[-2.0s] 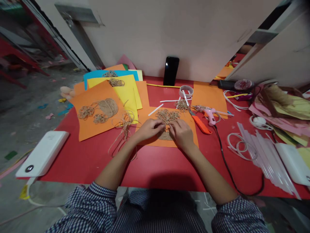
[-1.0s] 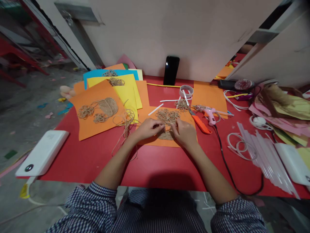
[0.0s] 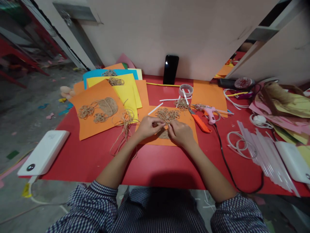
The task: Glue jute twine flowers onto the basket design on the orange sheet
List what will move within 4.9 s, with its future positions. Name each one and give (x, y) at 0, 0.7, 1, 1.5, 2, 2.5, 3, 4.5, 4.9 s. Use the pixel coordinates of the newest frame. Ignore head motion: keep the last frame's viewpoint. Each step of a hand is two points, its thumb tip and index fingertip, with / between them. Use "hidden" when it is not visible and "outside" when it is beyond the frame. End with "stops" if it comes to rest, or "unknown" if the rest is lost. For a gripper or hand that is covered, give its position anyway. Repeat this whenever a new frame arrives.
right hand: (169, 126)/(170, 127) (171, 125)/(172, 127) (186, 119)/(185, 121) (199, 116)/(199, 111) (169, 128)/(170, 128) (169, 127)/(170, 128) (172, 125)/(172, 127) (170, 125)/(172, 128) (174, 123)/(174, 128)

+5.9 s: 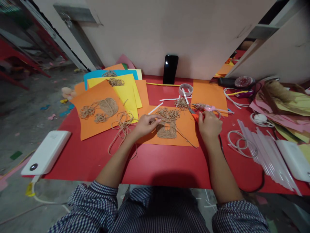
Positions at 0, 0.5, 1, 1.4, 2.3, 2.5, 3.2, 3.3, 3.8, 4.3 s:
long jute twine strand: (124, 127) (123, 127) (123, 126) (122, 126) (122, 126) (122, 126) (125, 133) (125, 133) (122, 128) (123, 128)
left hand: (161, 121)/(161, 122) (161, 121)/(161, 123) (150, 112)/(151, 114) (148, 109)/(149, 112) (152, 109)/(153, 113) (155, 112)/(156, 116) (147, 121)/(146, 127) (144, 121)/(142, 126) (169, 115)/(174, 115) (172, 120)/(174, 123)
right hand: (201, 113)/(202, 115) (180, 119)/(178, 121) (187, 117)/(190, 126) (208, 111)/(208, 120) (203, 111)/(202, 108) (173, 123)/(169, 123) (175, 119)/(172, 123) (174, 121)/(171, 124) (173, 123)/(169, 126) (174, 120)/(171, 119)

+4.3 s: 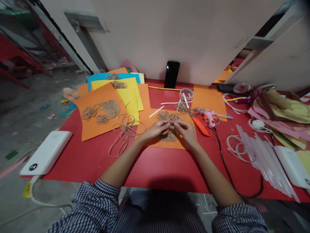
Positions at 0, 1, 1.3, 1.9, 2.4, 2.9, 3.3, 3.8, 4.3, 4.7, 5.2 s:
orange utility knife: (200, 125) (207, 115) (211, 115) (192, 119) (179, 125) (180, 124) (179, 126) (183, 123) (178, 129) (182, 125) (181, 126)
left hand: (172, 123)/(175, 126) (168, 119)/(161, 126) (166, 118)/(161, 125) (164, 119)/(161, 125) (165, 119)/(165, 126) (164, 118)/(166, 124) (165, 117)/(162, 124) (172, 124)/(169, 131) (168, 119)/(170, 121) (173, 126)/(173, 132) (174, 130)/(171, 137)
right hand: (175, 123)/(172, 123) (210, 115)/(211, 114) (211, 112)/(204, 116) (189, 119)/(187, 119) (177, 125)/(179, 125) (178, 124)/(181, 122) (176, 125)/(177, 125) (174, 124)/(174, 126) (169, 130)/(170, 131) (173, 126)/(173, 127) (173, 127)/(172, 126)

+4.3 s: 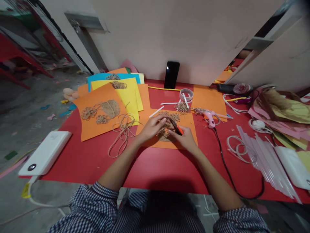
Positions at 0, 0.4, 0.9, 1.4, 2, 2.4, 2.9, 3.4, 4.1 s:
orange utility knife: (178, 129) (182, 125) (181, 126) (187, 121) (178, 123) (178, 125) (181, 126) (182, 122) (181, 121)
left hand: (167, 119)/(170, 121) (173, 126)/(173, 133) (173, 130)/(170, 137) (155, 114)/(154, 120) (156, 117)/(156, 122) (157, 116)/(156, 121) (171, 133)/(167, 139) (172, 130)/(168, 138) (174, 131)/(172, 138)
right hand: (169, 131)/(170, 132) (173, 126)/(173, 128) (172, 127)/(172, 127) (181, 123)/(185, 119) (173, 128)/(180, 121) (175, 128)/(181, 130) (174, 130)/(172, 123) (175, 125)/(176, 128) (175, 125)/(178, 129)

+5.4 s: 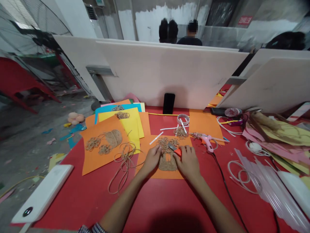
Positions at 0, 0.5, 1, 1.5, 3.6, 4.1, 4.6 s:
orange utility knife: (178, 152) (183, 156) stops
right hand: (175, 151)/(177, 147) (163, 106)/(175, 103) (164, 106)/(174, 103) (168, 110)/(171, 106) unknown

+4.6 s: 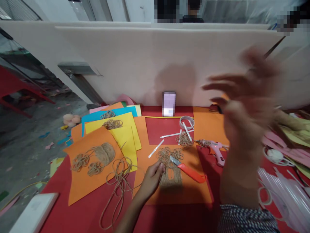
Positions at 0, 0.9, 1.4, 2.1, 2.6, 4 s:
long jute twine strand: (119, 180) (121, 174) stops
right hand: (204, 99)/(206, 77) (169, 111)/(175, 113) (176, 119)/(177, 118) (173, 122)/(173, 122) (174, 108)/(174, 109) (183, 105)/(181, 106)

